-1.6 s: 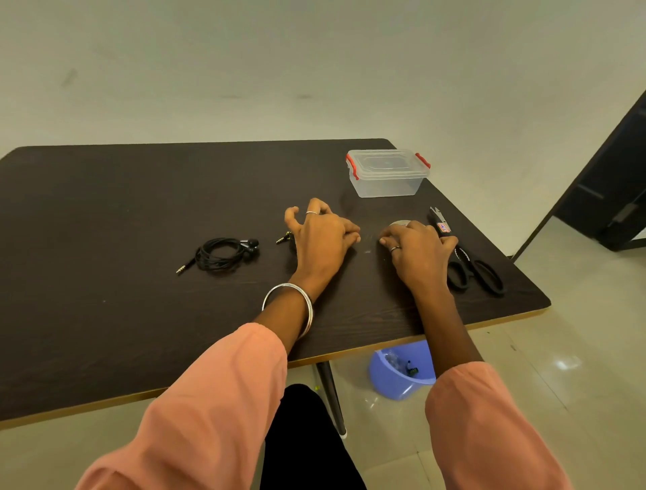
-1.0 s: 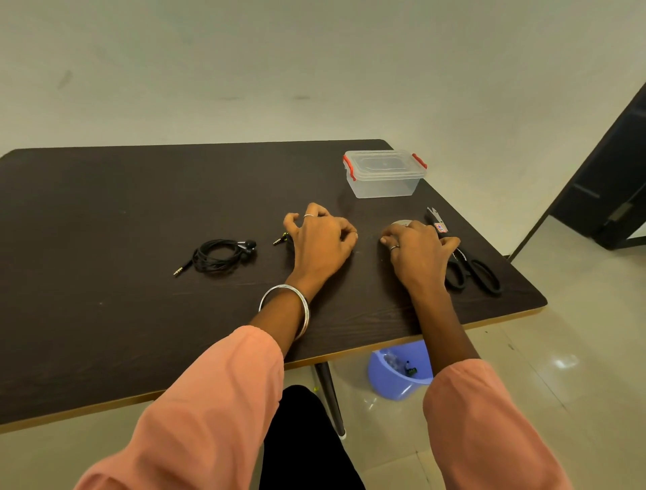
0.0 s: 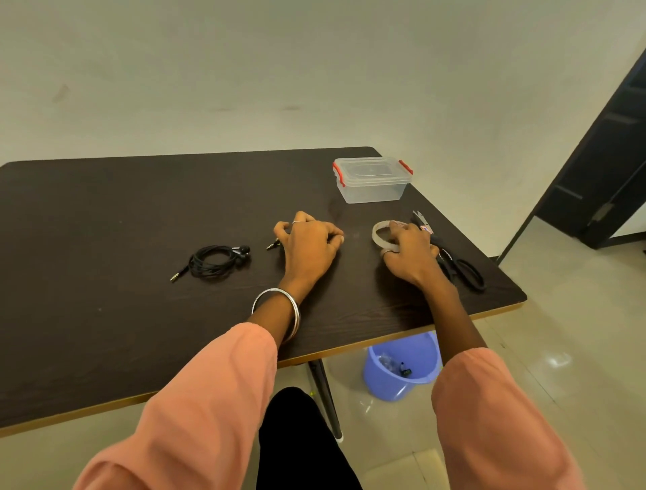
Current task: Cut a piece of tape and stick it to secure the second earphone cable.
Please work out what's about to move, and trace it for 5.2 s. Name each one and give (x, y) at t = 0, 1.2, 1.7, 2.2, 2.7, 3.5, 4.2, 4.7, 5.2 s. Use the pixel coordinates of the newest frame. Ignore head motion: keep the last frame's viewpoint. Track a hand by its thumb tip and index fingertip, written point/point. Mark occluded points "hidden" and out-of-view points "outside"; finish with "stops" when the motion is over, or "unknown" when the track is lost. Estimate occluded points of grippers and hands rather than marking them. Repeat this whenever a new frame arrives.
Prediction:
black-handled scissors: (444, 255) (406, 240) (406, 232) (396, 232) (395, 230) (396, 224) (390, 221) (425, 225) (444, 255)
small piece of clear tape: hidden hidden hidden hidden hidden hidden hidden (360, 225) (330, 232)
left hand: (337, 230)/(340, 231) (341, 231)/(336, 214) (339, 230)/(338, 223) (340, 228)/(340, 221) (341, 226)/(341, 220) (334, 221)/(335, 221) (360, 252)/(369, 252) (352, 239)/(359, 240) (336, 237)/(337, 234)
right hand: (386, 251)/(387, 229) (421, 269)/(436, 215) (425, 265)/(433, 207) (421, 251)/(420, 208) (422, 245)/(415, 211) (428, 238)/(435, 217) (411, 236)/(416, 197) (421, 243)/(452, 225) (408, 251)/(422, 236)

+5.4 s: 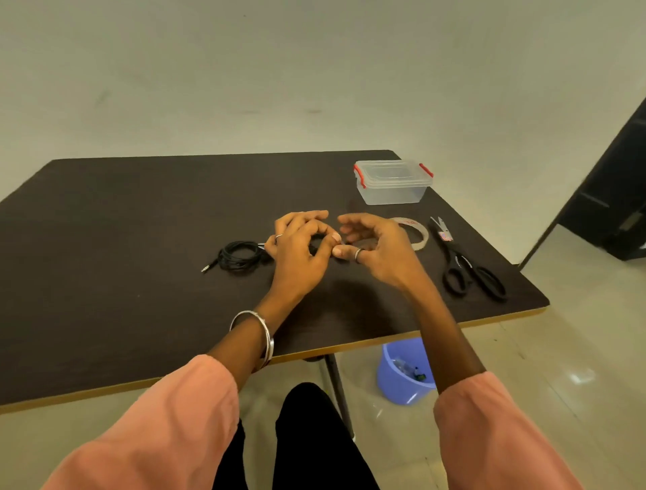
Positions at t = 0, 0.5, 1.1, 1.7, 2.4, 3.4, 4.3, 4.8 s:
coiled black earphones: (240, 257) (240, 257) (237, 251) (231, 247) (228, 250) (229, 253) (227, 237) (234, 240)
small piece of clear tape: (340, 233) (266, 226) (230, 222) (234, 233) (232, 236) (231, 230) (220, 222) (226, 228)
left hand: (335, 235)/(335, 235) (247, 222)/(265, 220) (238, 241)/(235, 233) (224, 236)/(228, 227) (226, 237)/(225, 230) (230, 238)/(228, 220) (216, 219)/(219, 221) (228, 223)/(229, 245)
right hand: (334, 252)/(339, 223) (275, 227)/(269, 226) (240, 235)/(234, 218) (246, 240)/(237, 228) (241, 244)/(233, 232) (240, 228)/(235, 223) (237, 212)/(239, 207) (248, 230)/(233, 214)

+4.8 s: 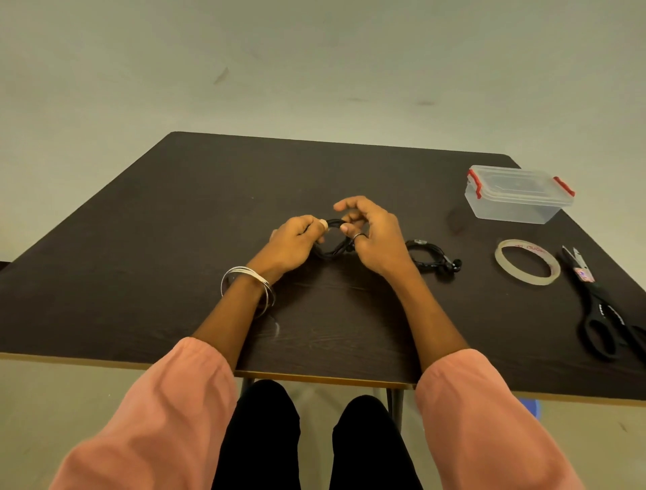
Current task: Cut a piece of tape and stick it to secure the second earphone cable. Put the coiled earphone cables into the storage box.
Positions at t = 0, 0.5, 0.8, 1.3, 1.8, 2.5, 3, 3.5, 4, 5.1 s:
coiled black earphones: (334, 238) (334, 247) (333, 249) (335, 254) (334, 253) (330, 254) (344, 254) (354, 268) (360, 273) (374, 282)
coiled black earphones with yellow tag: (429, 257) (429, 257) (429, 257) (429, 257) (429, 257) (429, 257) (416, 263) (433, 274) (461, 287) (453, 286)
small piece of clear tape: (325, 223) (328, 229) (327, 231) (333, 235) (329, 232) hidden hidden hidden hidden hidden
left hand: (327, 219)/(325, 242) (326, 226)/(326, 244) (327, 232)/(328, 241) (329, 242)/(333, 235) (328, 237)/(328, 227) (324, 231)/(322, 243) (335, 229)/(335, 246) (346, 242)/(347, 253) (355, 253)/(337, 267) (454, 174)/(449, 194)
right hand: (346, 229)/(335, 209) (332, 236)/(329, 224) (332, 234)/(328, 227) (338, 236)/(336, 236) (333, 233)/(331, 230) (410, 216)/(407, 208) (424, 251)/(423, 254) (449, 257)/(439, 252) (479, 272)/(477, 275) (577, 195)/(576, 193)

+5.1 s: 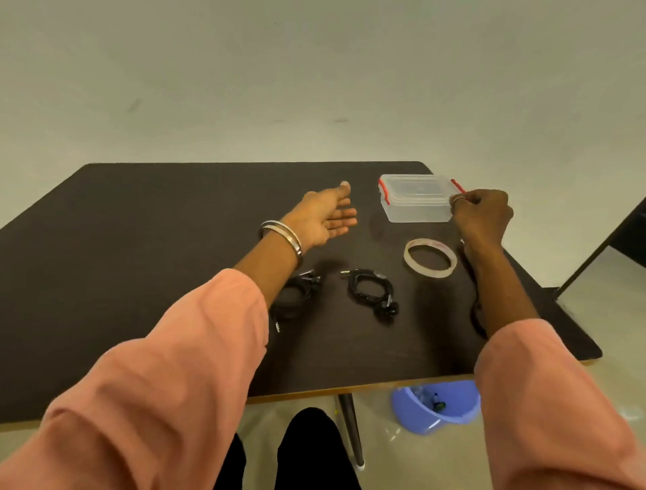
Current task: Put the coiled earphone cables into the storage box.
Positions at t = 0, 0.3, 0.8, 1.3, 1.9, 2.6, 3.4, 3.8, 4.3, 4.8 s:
clear plastic box with red latches: (419, 204) (419, 203) (394, 204) (296, 225) (279, 239) (277, 238) stops
clear plastic lid: (420, 188) (420, 186) (394, 187) (294, 205) (275, 221) (270, 220) (266, 216) (340, 167) (353, 228) (347, 233)
left hand: (351, 186)/(353, 204) (384, 186)/(368, 194) (358, 180)/(356, 185) (252, 205)/(253, 202) (223, 222)/(229, 203) (220, 220)/(234, 208) (259, 252)/(223, 198) (258, 250)/(232, 202) (258, 249)/(233, 204) (249, 228)/(235, 213)
right hand: (457, 195)/(458, 193) (460, 187)/(475, 181) (430, 189)/(442, 180) (342, 204)/(338, 203) (326, 215)/(323, 220) (295, 237)/(301, 221) (291, 234)/(303, 216) (381, 187)/(374, 187) (386, 219)/(392, 233) (365, 245)/(368, 248)

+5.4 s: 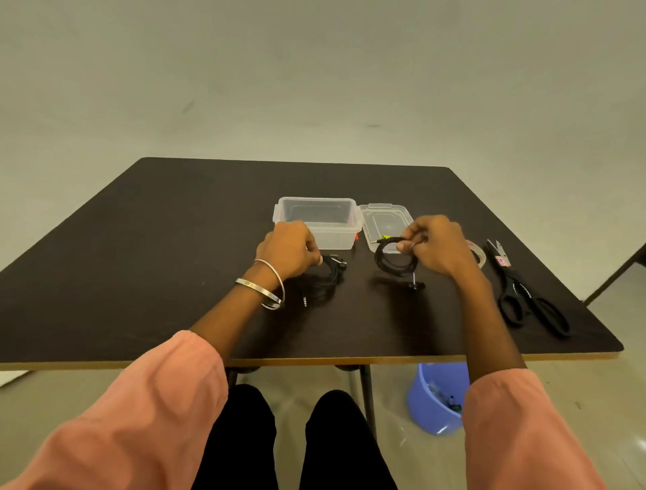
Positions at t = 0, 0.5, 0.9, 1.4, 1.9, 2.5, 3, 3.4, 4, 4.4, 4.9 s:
coiled black earphones: (322, 278) (301, 176) (307, 218) (309, 221) (300, 226) (300, 226) (300, 226) (300, 226) (300, 226) (300, 226) hidden
coiled black earphones with yellow tag: (397, 258) (376, 179) (369, 187) (332, 175) (308, 208) (323, 219) (325, 221) (325, 221) (325, 221) (325, 221) hidden
clear plastic lid: (388, 225) (388, 225) (388, 225) (388, 225) (388, 225) (388, 225) (388, 225) (391, 223) (409, 179) (342, 159) (306, 203)
left hand: (317, 258)/(315, 257) (304, 162)/(297, 160) (302, 204)/(293, 206) (300, 216)/(286, 210) (287, 202)/(280, 194) (282, 200)/(278, 197) (300, 174)/(300, 175) (385, 241)/(380, 235) (388, 210)/(385, 201) (288, 121)/(305, 157) (276, 202)/(268, 210)
right hand: (401, 247)/(405, 241) (385, 162)/(386, 156) (379, 176)/(376, 167) (346, 166)/(339, 155) (325, 204)/(321, 197) (330, 216)/(337, 203) (387, 190)/(384, 192) (409, 229)/(417, 220) (434, 193)/(455, 170) (377, 180)/(374, 159) (347, 216)/(340, 211)

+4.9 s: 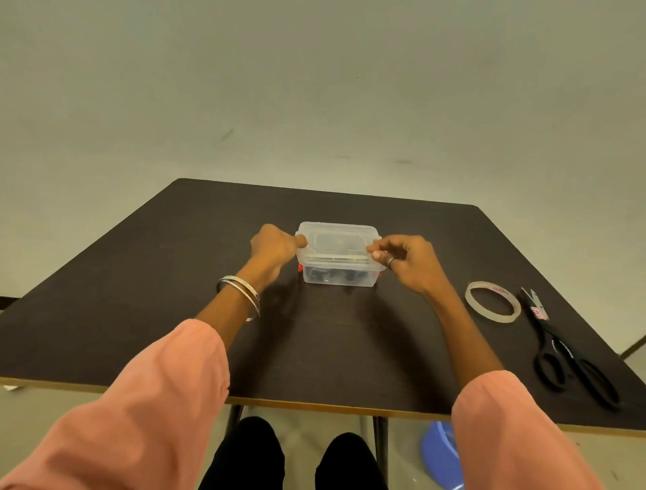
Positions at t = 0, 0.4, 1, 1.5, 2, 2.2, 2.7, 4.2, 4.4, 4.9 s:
roll of clear tape: (493, 302) (493, 302) (493, 302) (493, 302) (493, 302) (493, 302) (493, 302) (494, 302) (482, 303) (474, 297)
clear plastic box with red latches: (340, 263) (342, 264) (341, 264) (341, 264) (343, 264) (342, 261) (356, 257) (480, 253) stops
clear plastic lid: (339, 242) (343, 247) (341, 247) (341, 247) (342, 247) (341, 245) (357, 241) (483, 237) stops
left hand: (305, 236)/(296, 242) (307, 242)/(302, 250) (304, 241)/(304, 264) (299, 238)/(303, 252) (298, 238)/(299, 253) (295, 234)/(300, 248) (312, 245)/(318, 240) (502, 320)/(494, 300) (487, 313)/(480, 306) (477, 306)/(472, 298)
right hand: (376, 254)/(370, 249) (380, 251)/(385, 246) (388, 249)/(380, 260) (384, 249)/(381, 249) (386, 245)/(380, 262) (387, 243)/(375, 257) (392, 249)/(388, 251) (522, 318)/(561, 321) (523, 316)/(539, 319) (527, 306)/(540, 310)

